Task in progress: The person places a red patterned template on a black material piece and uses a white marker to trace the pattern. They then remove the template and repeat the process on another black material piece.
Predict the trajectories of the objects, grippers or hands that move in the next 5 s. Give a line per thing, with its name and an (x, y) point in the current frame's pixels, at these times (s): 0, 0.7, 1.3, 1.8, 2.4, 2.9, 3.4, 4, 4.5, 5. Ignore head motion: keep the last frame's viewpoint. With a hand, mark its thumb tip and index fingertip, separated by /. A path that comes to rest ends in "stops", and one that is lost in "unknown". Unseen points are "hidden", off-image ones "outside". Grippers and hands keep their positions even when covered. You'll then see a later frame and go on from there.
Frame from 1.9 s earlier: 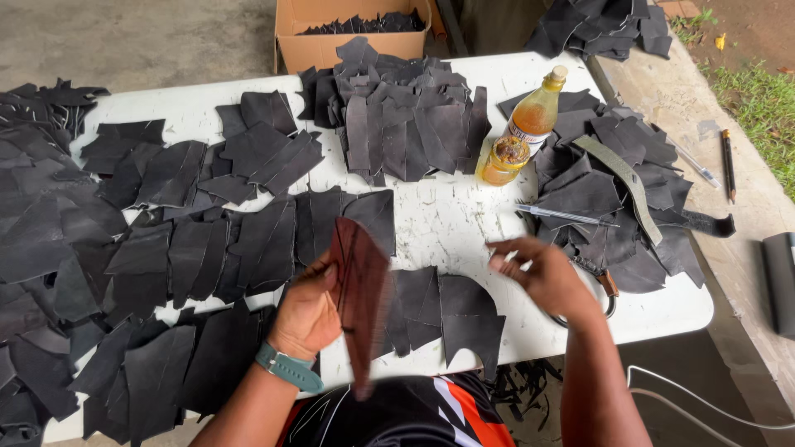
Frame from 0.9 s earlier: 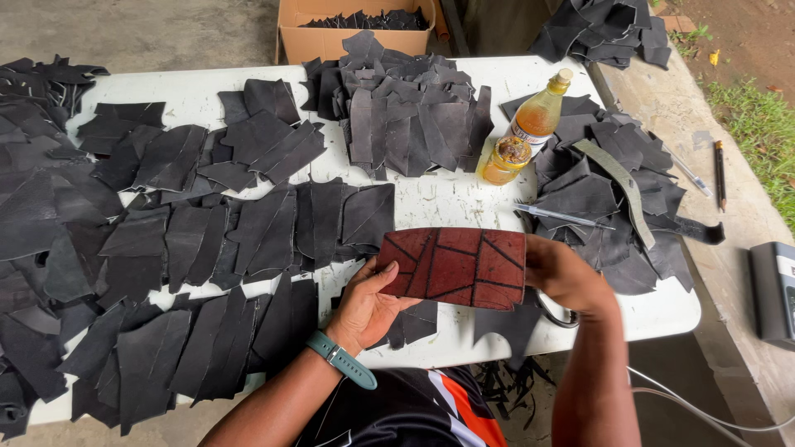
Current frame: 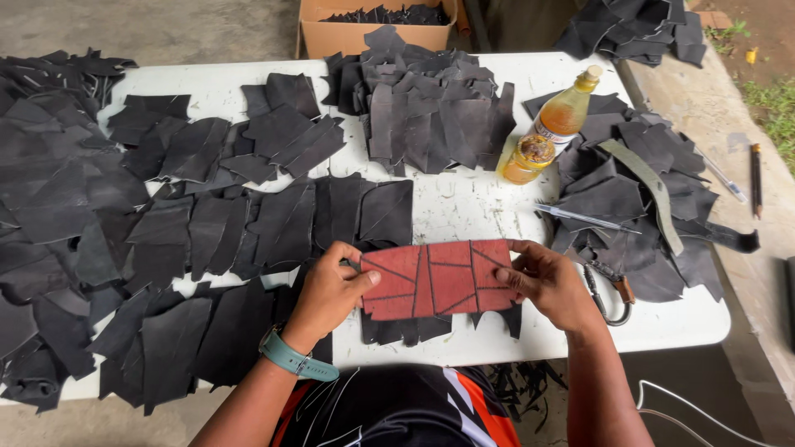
red patterned template: (437, 279) (438, 295) (438, 301) (438, 299) (438, 299) (437, 298) (432, 295) stops
black leather piece with rounded edge: (503, 318) (503, 318) (503, 318) (503, 318) (503, 318) (503, 318) (503, 318) (508, 287) (510, 285) (508, 293)
left hand: (372, 276)/(359, 266) (372, 302)/(365, 273) (372, 302)/(366, 276) (373, 308)/(367, 277) (372, 306)/(366, 277) (371, 306)/(368, 279) (372, 305)/(374, 286) (374, 323)/(375, 284) stops
right hand: (499, 273)/(499, 252) (491, 287)/(487, 256) (498, 299)/(497, 277) (494, 286)/(491, 259) (492, 285)/(491, 263) (487, 283)/(487, 261) (509, 259)/(511, 244) (516, 289)/(509, 270) (518, 291)/(512, 264) (515, 299)/(510, 274)

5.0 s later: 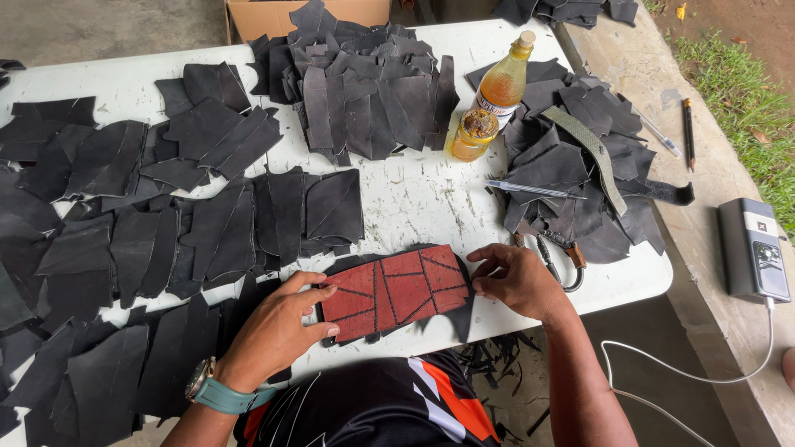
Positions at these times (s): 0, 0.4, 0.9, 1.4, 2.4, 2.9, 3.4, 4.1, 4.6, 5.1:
left hand: (339, 331)/(334, 286) (336, 332)/(334, 286) (336, 334)/(336, 287) (337, 334)/(336, 287) (334, 336)/(324, 275) (335, 336)/(322, 278) (334, 338)/(325, 283) (306, 293)/(330, 294) (311, 297)/(330, 294) (344, 317)/(368, 288)
right hand: (479, 286)/(472, 261) (487, 282)/(479, 254) (483, 287)/(476, 262) (477, 295)/(471, 265) (489, 303)/(487, 250) (457, 307)/(459, 261) (456, 305)/(460, 262) (457, 307)/(459, 262) (456, 308)/(459, 264) (468, 295)/(477, 266)

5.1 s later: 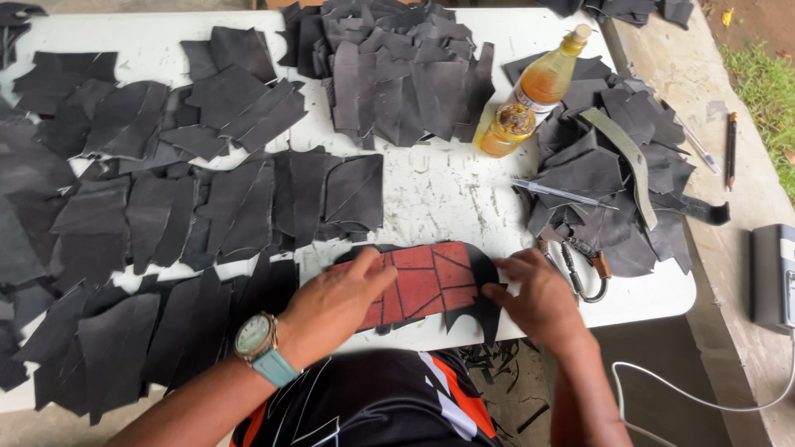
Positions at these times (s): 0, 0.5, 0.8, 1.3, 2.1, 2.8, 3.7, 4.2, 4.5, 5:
black leather piece with rounded edge: (482, 286) (507, 261) (507, 269) (499, 277) (482, 283) (477, 285) (477, 286) (487, 274) (481, 284) (476, 287)
left hand: (360, 299)/(386, 273) (382, 340)/(387, 299) (397, 348)/(421, 282) (391, 309)/(421, 260) (393, 321)/(418, 264) (393, 321)/(422, 275) (399, 326)/(423, 277) (400, 326)/(425, 272) (401, 327)/(424, 273) (401, 329)/(422, 281)
right hand: (487, 290)/(499, 261) (534, 263)/(545, 241) (531, 271)/(545, 253) (530, 281)/(532, 255) (501, 291)/(495, 263) (491, 295)/(487, 264) (489, 294)/(485, 264) (512, 288)/(509, 257) (499, 294)/(493, 263) (487, 294)/(484, 262)

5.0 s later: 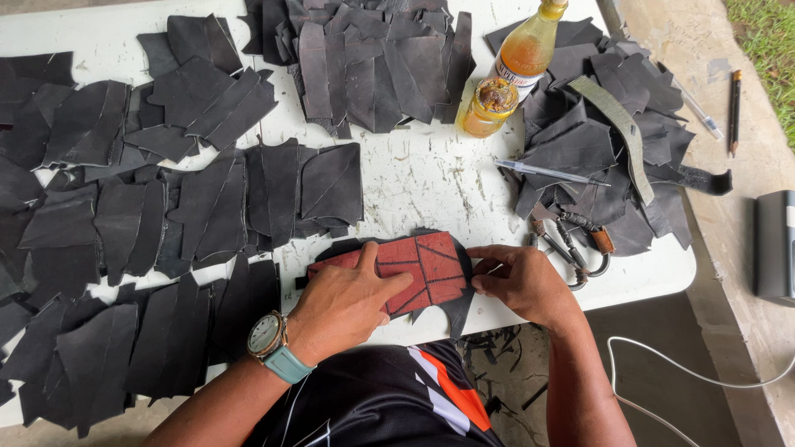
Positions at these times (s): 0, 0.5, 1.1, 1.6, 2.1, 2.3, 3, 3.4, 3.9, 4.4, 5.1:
red patterned template: (396, 273) (397, 273) (400, 279) (387, 288) (392, 283) (392, 282) (397, 275) (394, 271) (390, 271) (392, 271) (410, 280)
black leather piece with rounded edge: (465, 279) (467, 280) (458, 309) (460, 296) (467, 281) stops
black leather patchwork panel: (340, 247) (340, 247) (340, 247) (340, 247) (340, 247) (340, 247) (340, 247) (340, 247) (340, 247) (340, 247) (362, 266)
left hand: (388, 327)/(408, 277) (387, 321)/(409, 275) (383, 330)/(407, 283) (345, 280)/(380, 249) (350, 275)/(384, 244) (350, 276)/(386, 245) (381, 309)/(403, 276) (390, 304)/(429, 283) (399, 309)/(402, 280) (399, 314)/(411, 272) (381, 253)/(373, 215)
right hand: (476, 287)/(472, 254) (480, 286)/(474, 248) (457, 295)/(451, 256) (461, 296)/(454, 261) (463, 289)/(468, 246) (466, 289)/(468, 246) (494, 271)/(490, 242) (491, 271)/(486, 246) (486, 269)/(486, 244) (479, 271)/(479, 246) (472, 255)/(476, 236)

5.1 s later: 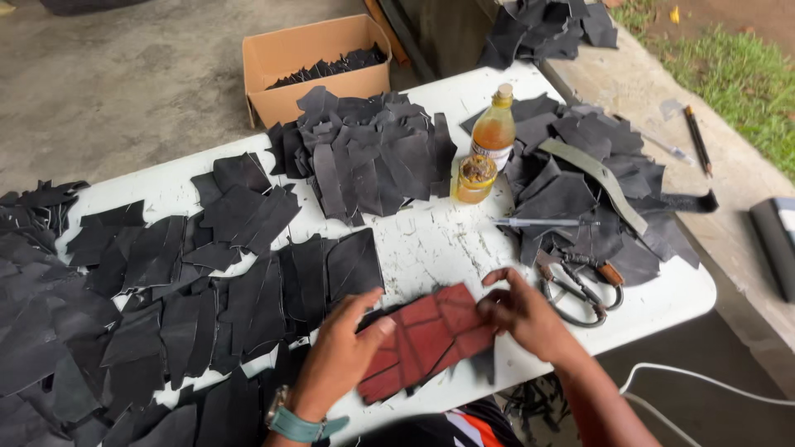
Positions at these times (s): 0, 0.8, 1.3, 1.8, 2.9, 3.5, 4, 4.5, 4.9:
red patterned template: (425, 341) (505, 240) (508, 284) stops
black leather piece with rounded edge: (483, 355) (483, 355) (483, 355) (450, 347) (428, 303) (448, 254) (446, 235) (448, 237) (428, 238)
black leather patchwork panel: (389, 335) (414, 352) (384, 355) (385, 365) (371, 332) (349, 233) (349, 228) (339, 242) (323, 234)
left hand: (392, 321)/(381, 288) (421, 335)/(405, 298) (385, 319)/(400, 306) (410, 325)/(403, 321) (380, 288)/(373, 275) (382, 272)/(372, 257) (393, 266)/(379, 248) (394, 265)/(383, 253) (370, 280)/(362, 264)
right hand: (484, 305)/(483, 286) (579, 237)/(581, 230) (448, 333)/(450, 262) (427, 323)/(426, 314) (416, 330)/(413, 293) (464, 264)/(446, 240) (424, 258)/(426, 242) (413, 258)/(418, 250) (403, 289)/(405, 260)

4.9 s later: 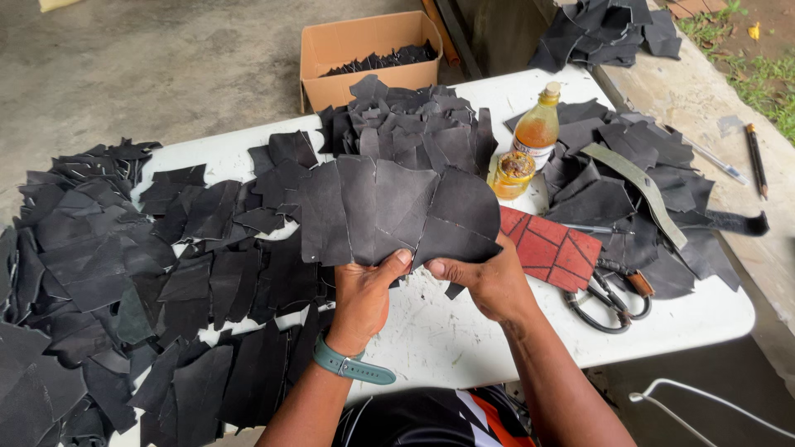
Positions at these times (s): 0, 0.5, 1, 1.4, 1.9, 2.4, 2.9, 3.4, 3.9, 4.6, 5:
black leather piece with rounded edge: (461, 221) (464, 218) (458, 219) (461, 218) (453, 265) (450, 261) (446, 269) (469, 298) (457, 276) stops
black leather patchwork panel: (365, 212) (363, 216) (359, 220) (367, 229) (393, 316) (393, 318) (398, 314) (416, 324) (400, 309) stops
left hand: (404, 254)/(398, 239) (406, 252)/(394, 233) (401, 246)/(387, 226) (418, 254)/(413, 243) (415, 288)/(431, 272) (423, 283)/(423, 257) (420, 284)/(421, 262) (431, 283)/(427, 293) (419, 239)/(411, 234) (436, 319)/(430, 282) (439, 320)/(432, 281)
right hand: (433, 265)/(438, 241) (428, 252)/(440, 235) (426, 249)/(430, 231) (426, 248)/(436, 243) (438, 297)/(441, 281) (438, 285)/(443, 271) (440, 285)/(442, 266) (453, 284)/(455, 272) (454, 309)/(457, 273) (437, 310)/(443, 274) (429, 307)/(441, 268)

